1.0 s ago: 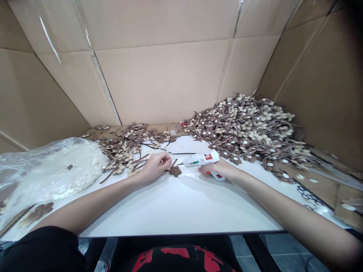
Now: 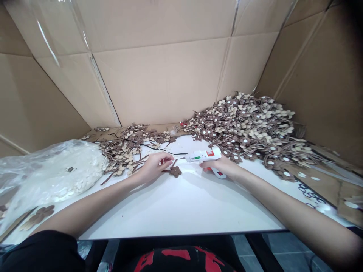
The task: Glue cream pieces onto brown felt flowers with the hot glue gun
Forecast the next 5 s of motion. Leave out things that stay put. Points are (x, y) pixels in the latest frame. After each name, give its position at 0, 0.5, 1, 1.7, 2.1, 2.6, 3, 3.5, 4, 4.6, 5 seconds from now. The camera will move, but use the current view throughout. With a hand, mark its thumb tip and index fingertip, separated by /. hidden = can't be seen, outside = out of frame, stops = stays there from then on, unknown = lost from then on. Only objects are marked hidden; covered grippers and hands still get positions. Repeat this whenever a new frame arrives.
left hand: (173, 161)/(174, 162) (177, 169)/(179, 170) (177, 170)/(177, 173) (176, 171)/(179, 173) (174, 172)/(176, 175) (172, 163)/(173, 165) (176, 166)/(175, 164) (169, 160)/(167, 167) (174, 165)/(174, 168) (175, 169)/(179, 169) (175, 175)/(181, 174)

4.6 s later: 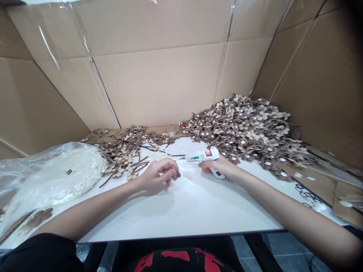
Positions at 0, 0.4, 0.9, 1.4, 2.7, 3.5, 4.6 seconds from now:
left hand: (174, 170)/(178, 170) (174, 176)/(180, 175) (171, 171)/(178, 164) (167, 165)/(171, 155) (169, 167)/(169, 167) (173, 175)/(178, 173) (168, 162)/(172, 161)

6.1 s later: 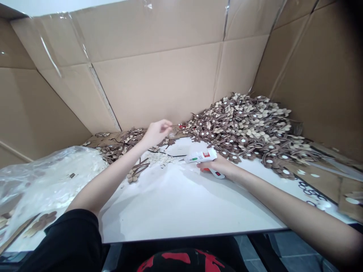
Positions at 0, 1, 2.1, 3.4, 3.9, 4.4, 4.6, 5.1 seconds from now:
white hot glue gun: (202, 157) (203, 155) (203, 158) (197, 165) stops
left hand: (170, 130)/(171, 125) (139, 141)/(140, 138) (168, 164)/(166, 162) (160, 161)/(161, 162) stops
right hand: (200, 166)/(200, 163) (200, 165)/(200, 162) (200, 169)/(200, 168) (195, 176)/(199, 176) (196, 176)/(196, 175) stops

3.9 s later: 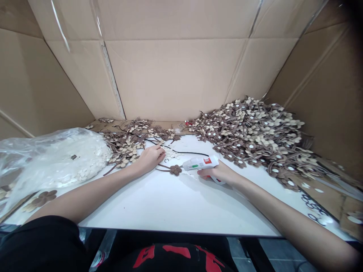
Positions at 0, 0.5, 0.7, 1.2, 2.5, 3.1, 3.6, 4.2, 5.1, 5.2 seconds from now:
white hot glue gun: (203, 163) (203, 163) (203, 163) (202, 163) (205, 161) (205, 161) (206, 161) (207, 159) stops
left hand: (165, 154)/(165, 155) (164, 154)/(164, 155) (165, 154)/(165, 155) (164, 154)/(165, 154) (171, 156)/(170, 154) (174, 159)/(173, 157) (175, 163)/(171, 159) (176, 169)/(174, 173) (175, 170)/(178, 172) (176, 170)/(178, 173)

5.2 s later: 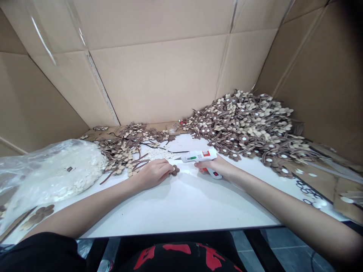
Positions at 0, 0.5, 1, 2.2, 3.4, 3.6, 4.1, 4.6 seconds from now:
white hot glue gun: (201, 156) (201, 155) (202, 155) (201, 155) (200, 157) (200, 156) (212, 143) (204, 153)
brown felt flower with stem: (174, 170) (175, 170) (171, 171) (178, 190) hidden hidden hidden hidden
brown felt flower with stem: hidden hidden hidden hidden hidden hidden (173, 154) (176, 169)
left hand: (171, 171)/(174, 174) (172, 172)/(174, 174) (166, 164)/(168, 165) (174, 193)/(185, 184) unknown
right hand: (198, 165)/(199, 164) (197, 166)/(198, 163) (198, 165)/(199, 165) (197, 165)/(198, 164) (197, 166)/(197, 164) (197, 166)/(196, 163) (203, 151)/(204, 151) (199, 163)/(198, 161)

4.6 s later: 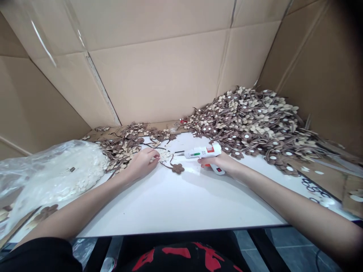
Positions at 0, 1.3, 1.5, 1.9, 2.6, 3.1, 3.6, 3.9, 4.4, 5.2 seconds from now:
white hot glue gun: (205, 152) (202, 159) (202, 158) (203, 157) (203, 159) stops
left hand: (158, 158)/(159, 158) (153, 162)/(157, 164) (153, 162)/(157, 164) (153, 163)/(157, 164) (153, 162)/(156, 163) (159, 162)/(161, 163) (159, 160)/(160, 161) (163, 164)/(167, 164) (166, 168)/(170, 167) (156, 159)/(158, 156)
right hand: (200, 162)/(200, 160) (203, 170)/(204, 169) (202, 170)/(203, 169) (204, 169)/(205, 168) (203, 170)/(204, 170) (203, 169)/(202, 168) (202, 168)/(199, 166) (202, 168)/(197, 165) (200, 169)/(198, 167) (201, 170)/(201, 169)

